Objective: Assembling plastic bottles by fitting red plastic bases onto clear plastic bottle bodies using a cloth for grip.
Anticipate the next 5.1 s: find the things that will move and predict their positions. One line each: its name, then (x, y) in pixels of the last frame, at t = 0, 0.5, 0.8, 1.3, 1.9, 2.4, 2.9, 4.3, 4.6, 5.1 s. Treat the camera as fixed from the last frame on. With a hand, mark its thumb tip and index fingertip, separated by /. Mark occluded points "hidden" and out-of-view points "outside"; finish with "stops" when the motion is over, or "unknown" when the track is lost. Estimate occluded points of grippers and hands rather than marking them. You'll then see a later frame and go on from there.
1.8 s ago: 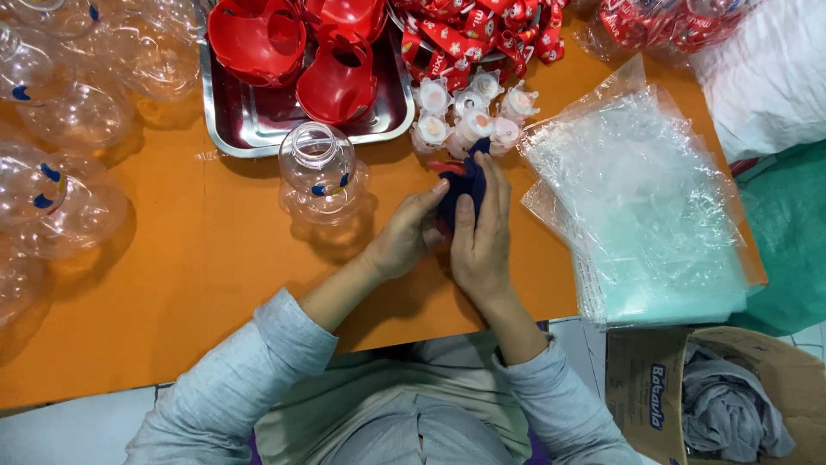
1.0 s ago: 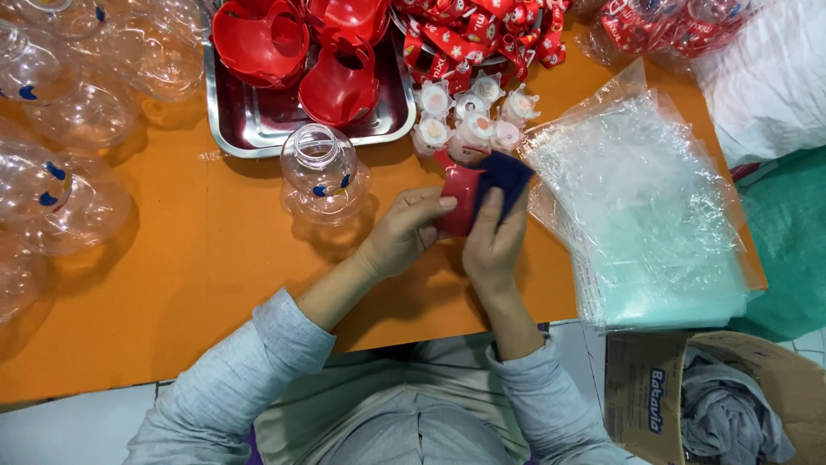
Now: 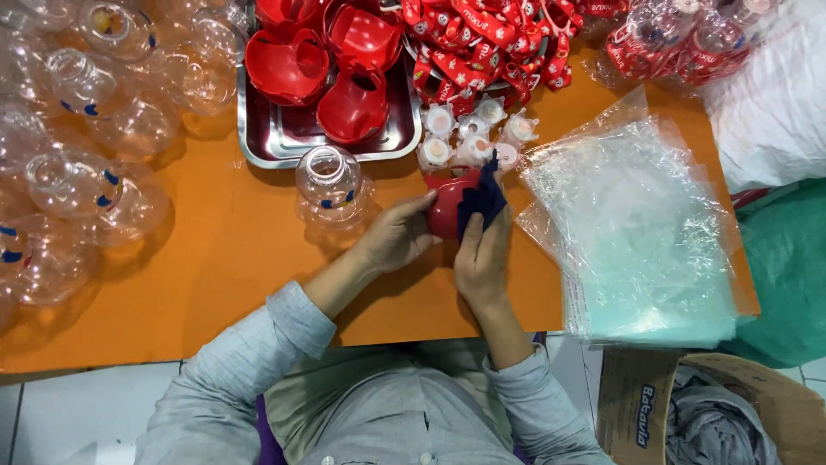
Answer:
red plastic bottle base: (449, 207) (448, 211) (446, 210) (444, 209) (440, 207) (444, 209) (435, 226) (423, 228) stops
dark blue cloth: (483, 199) (480, 184) (460, 190) (460, 186) (464, 194) (474, 189) (466, 189) (426, 220) (422, 227) (406, 205)
left hand: (435, 190)/(451, 194) (437, 197)/(445, 210) (431, 194)/(444, 202) (427, 195)/(422, 211) (422, 189)/(442, 204) (428, 193)/(443, 204) (435, 209)/(450, 212) (409, 189)/(431, 200) (410, 181)/(434, 194) (401, 183)/(428, 194)
right hand: (478, 218)/(488, 181) (484, 212)/(480, 187) (429, 233)/(432, 191) (431, 226)/(433, 184) (460, 227)/(470, 184) (491, 199)/(479, 167) (456, 209)/(466, 170) (417, 232)/(410, 221) (431, 237)/(421, 223) (404, 217)/(400, 200)

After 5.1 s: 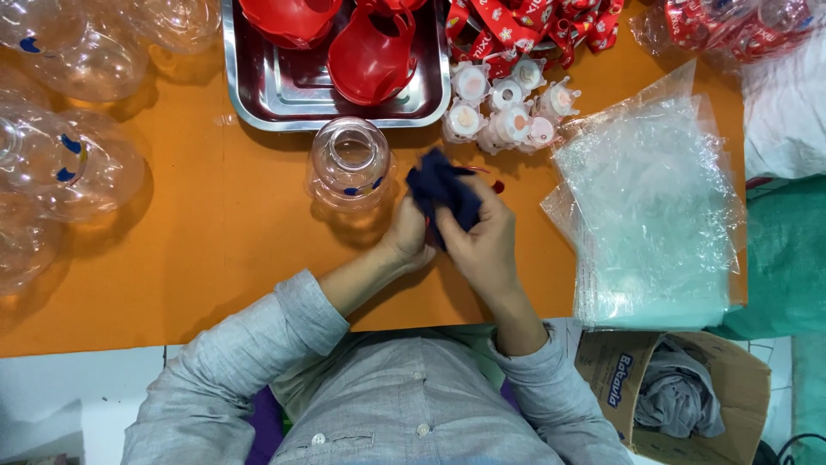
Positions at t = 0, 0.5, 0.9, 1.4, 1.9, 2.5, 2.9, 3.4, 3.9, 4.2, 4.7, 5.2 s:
red plastic bottle base: (445, 213) (440, 207) (459, 194) (461, 177) (441, 210) (442, 190) (449, 197) (448, 200) (440, 206) (466, 179) (434, 202) (445, 191)
dark blue cloth: (443, 192) (457, 197) (439, 192) (438, 183) (452, 177) (446, 190) (470, 180) (472, 179) (455, 189) (443, 193) (448, 180) (454, 167)
left hand: (432, 160)/(461, 175) (438, 155)/(457, 173) (430, 156)/(470, 172) (419, 161)/(452, 163) (421, 154)/(447, 170) (423, 146)/(452, 163) (422, 164)/(443, 175) (427, 154)/(454, 173) (431, 154)/(452, 181) (428, 155)/(452, 176) (419, 144)/(441, 168) (424, 148)/(454, 163)
right hand: (439, 205)/(437, 187) (456, 248)/(453, 208) (421, 256)/(417, 198) (417, 198)/(425, 179) (452, 163)/(460, 174) (436, 201)/(430, 193) (469, 185)/(490, 178) (467, 178)/(484, 182) (452, 222)/(445, 217) (439, 193)/(431, 192) (445, 204)/(441, 195) (407, 226)/(425, 180)

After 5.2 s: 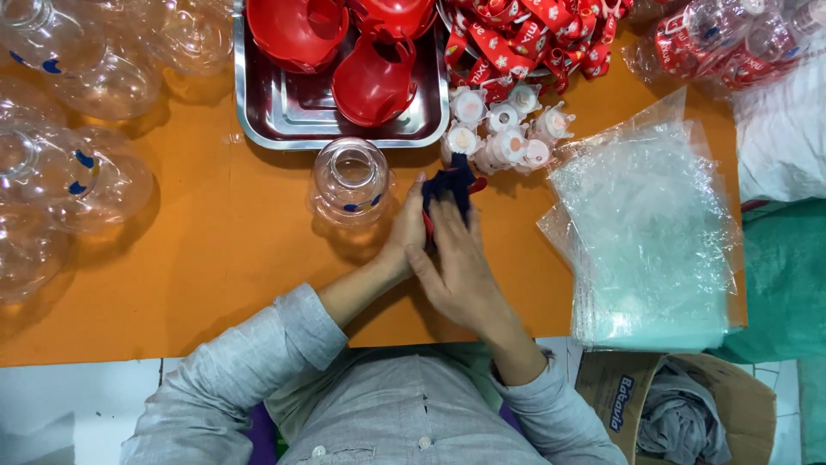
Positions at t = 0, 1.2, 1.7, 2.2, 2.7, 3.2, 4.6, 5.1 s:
red plastic bottle base: (443, 211) (502, 210) (476, 217) (469, 215) (466, 218) (468, 226) (478, 239) (472, 252)
dark blue cloth: (450, 189) (546, 220) (512, 168) (505, 191) (498, 215) (487, 226) (505, 214) (480, 245)
left hand: (422, 169)/(452, 184) (476, 219)/(474, 206) (479, 215)/(485, 215) (485, 221)/(494, 219) (477, 223)/(493, 219) (471, 259)/(492, 256) (476, 248)/(473, 243) (459, 230)/(471, 248)
right hand: (404, 244)/(422, 200) (538, 202)/(535, 196) (479, 221)/(476, 188) (482, 245)/(495, 202) (477, 246)/(488, 214) (515, 209)/(496, 191) (539, 231)/(516, 204) (473, 260)/(472, 224)

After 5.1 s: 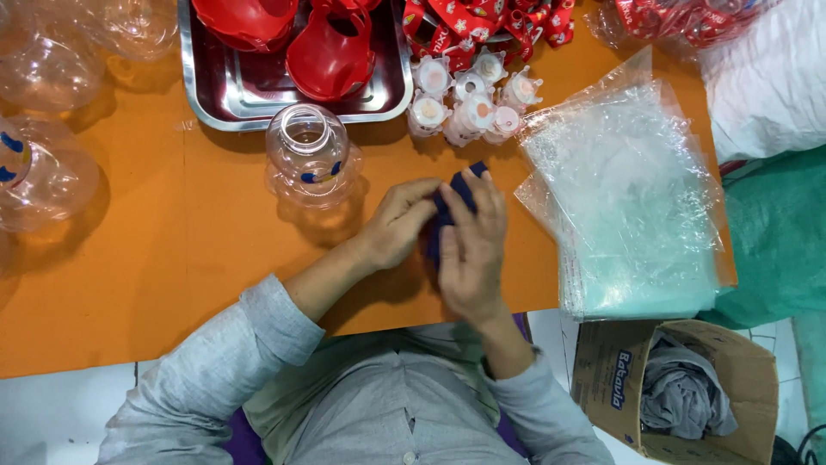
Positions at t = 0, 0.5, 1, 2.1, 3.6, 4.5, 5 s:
red plastic bottle base: (448, 220) (443, 235) (458, 193) (461, 188) (444, 196) (422, 212) (427, 208)
dark blue cloth: (454, 207) (467, 214) (541, 195) (489, 183) (446, 223) (443, 184) (421, 248)
left hand: (433, 197)/(447, 215) (432, 199)/(412, 226) (439, 178)/(445, 191) (448, 194)/(461, 200) (428, 173)/(456, 198) (422, 155)/(445, 175) (435, 165)/(455, 191)
right hand: (449, 223)/(444, 185) (474, 169)/(466, 209) (593, 177)/(553, 169) (497, 199)/(503, 153) (446, 218)/(435, 216) (431, 199)/(435, 190) (406, 234)/(399, 230)

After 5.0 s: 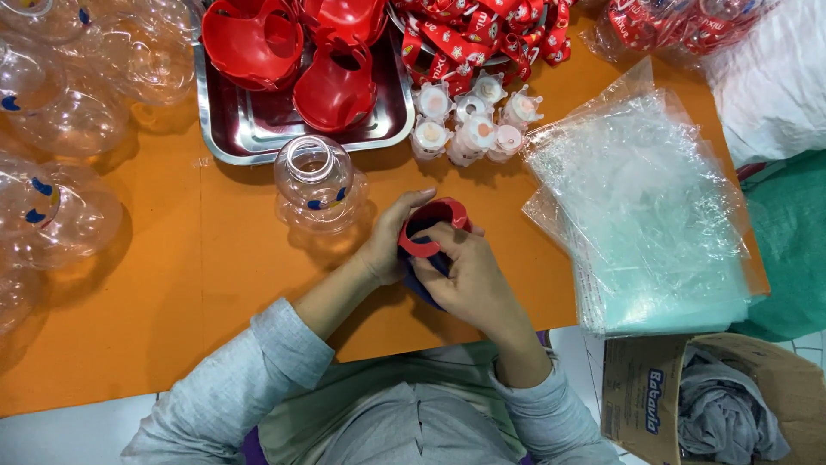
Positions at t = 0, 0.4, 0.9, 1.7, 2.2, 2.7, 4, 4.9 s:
red plastic bottle base: (432, 227) (425, 223) (422, 227) (430, 229) (422, 224) (426, 212) (418, 229) (424, 213)
dark blue cloth: (427, 267) (425, 248) (432, 214) (448, 259) (429, 225) (420, 250) (432, 205) (432, 235)
left hand: (437, 185)/(459, 210) (429, 172)/(445, 215) (419, 175)/(440, 199) (421, 190)/(433, 221) (412, 183)/(431, 217) (402, 177)/(461, 206) (413, 174)/(437, 196) (396, 159)/(439, 202)
right hand: (412, 254)/(405, 251) (420, 252)/(413, 255) (428, 235)/(424, 220) (451, 266)/(438, 262) (426, 232)/(427, 220) (400, 259)/(398, 239) (432, 207)/(436, 200) (413, 236)/(412, 234)

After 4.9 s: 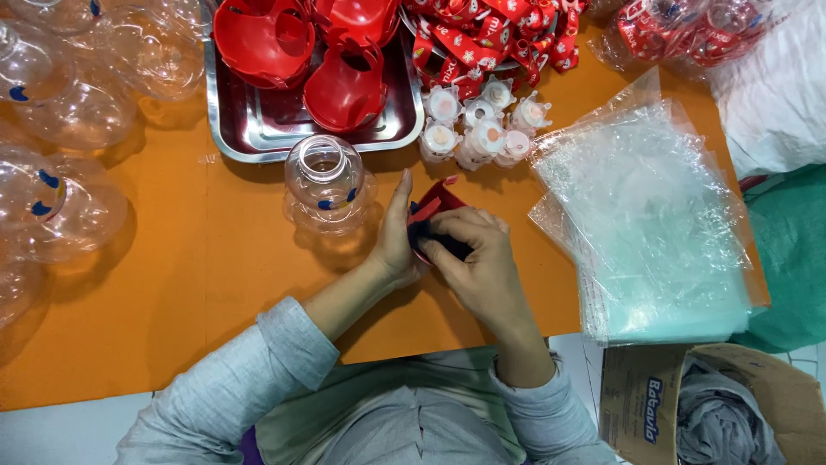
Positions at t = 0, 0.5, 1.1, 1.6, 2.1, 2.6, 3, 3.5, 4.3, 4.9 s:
red plastic bottle base: (432, 216) (435, 233) (434, 231) (452, 227) (485, 227) (461, 229) (466, 232) (472, 236) (451, 258) (468, 229)
dark blue cloth: (440, 239) (453, 210) (440, 217) (465, 244) (556, 207) (489, 205) (470, 208) (489, 196) (464, 215) (484, 186)
left hand: (406, 162)/(448, 206) (414, 163)/(467, 199) (413, 174)/(466, 204) (435, 182)/(478, 193) (480, 214)/(488, 222) (463, 213)/(480, 217) (448, 195)/(477, 199) (444, 206)/(461, 227) (453, 213)/(460, 240) (472, 234)/(486, 231)
right hand: (422, 239)/(420, 237) (456, 217)/(457, 207) (438, 225)/(439, 219) (433, 269)/(450, 265) (528, 221)/(526, 219) (492, 230)/(496, 188) (450, 247)/(446, 208) (482, 244)/(501, 200) (436, 277)/(457, 212) (503, 241)/(492, 186)

